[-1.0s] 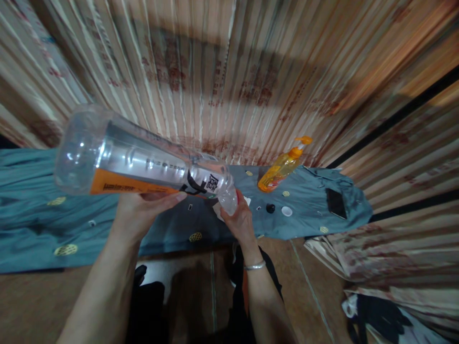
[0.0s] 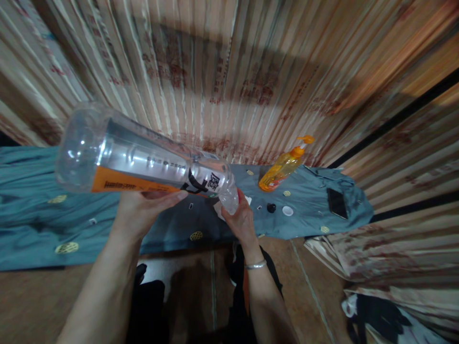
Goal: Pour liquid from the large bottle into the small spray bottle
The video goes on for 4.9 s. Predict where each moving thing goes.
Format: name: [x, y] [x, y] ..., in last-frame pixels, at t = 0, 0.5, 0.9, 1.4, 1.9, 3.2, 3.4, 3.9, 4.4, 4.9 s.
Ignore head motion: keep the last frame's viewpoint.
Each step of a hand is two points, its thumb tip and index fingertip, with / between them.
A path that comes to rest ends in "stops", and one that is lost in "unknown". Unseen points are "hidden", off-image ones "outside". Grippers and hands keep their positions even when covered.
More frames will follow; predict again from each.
large clear bottle with orange label: [143, 160] [143, 162] [144, 162] [146, 163] [149, 167] stops
left hand: [186, 193]/[178, 182] [186, 193]/[177, 183] [184, 193]/[176, 184] [186, 193]/[178, 184] [185, 197]/[176, 191] stops

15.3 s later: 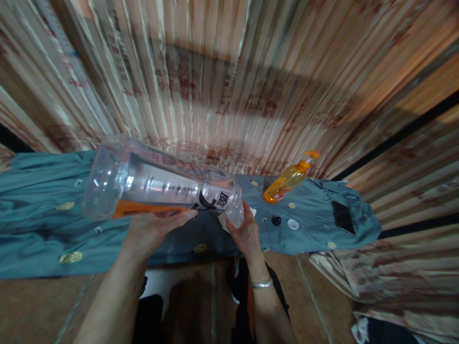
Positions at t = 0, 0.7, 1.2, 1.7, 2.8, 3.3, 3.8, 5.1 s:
large clear bottle with orange label: hidden [159, 182] [158, 183] [159, 185] [161, 191] [165, 189] [182, 189] [188, 194]
small clear bottle with pink label: [235, 212] [236, 212] [235, 213] [235, 212] [236, 213] [236, 214] [231, 215] [243, 204]

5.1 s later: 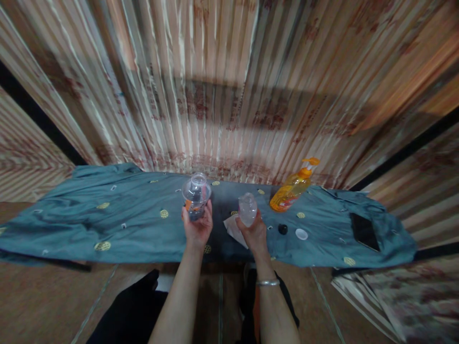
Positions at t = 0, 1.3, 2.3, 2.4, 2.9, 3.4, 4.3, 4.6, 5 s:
black bottle cap: [283, 229] [283, 229] [277, 224] [277, 228] [258, 201] [257, 204] [255, 203] stops
left hand: [185, 207]/[202, 198] [259, 227]/[249, 200] [252, 225]/[243, 205] [251, 226]/[243, 206] [254, 227]/[247, 206] stops
right hand: [239, 217]/[251, 205] [249, 228]/[253, 207] [279, 230]/[278, 220] [281, 232]/[277, 224] [262, 206]/[254, 200] [257, 207]/[261, 205] [255, 208]/[253, 201] [255, 209]/[254, 200] [251, 206]/[257, 199]

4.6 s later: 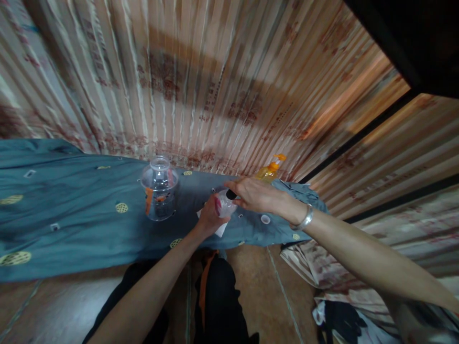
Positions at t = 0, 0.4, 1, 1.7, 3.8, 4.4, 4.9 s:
small clear bottle with pink label: [224, 204] [225, 203] [223, 204] [210, 200] hidden hidden [217, 202]
black bottle cap: [231, 194] [230, 193] [227, 193] [211, 184] hidden hidden [225, 186]
white paper tissue: [220, 227] [220, 227] [220, 227] [218, 220] [236, 188] [229, 195] [232, 195]
left hand: [228, 217]/[222, 199] [228, 217]/[222, 199] [227, 217]/[221, 200] [220, 211]/[209, 195] unknown
right hand: [231, 200]/[230, 192] [228, 198]/[233, 191] [225, 199]/[229, 191] [226, 212]/[227, 208] [228, 204]/[236, 187] [214, 220]/[225, 200] [230, 205]/[234, 190]

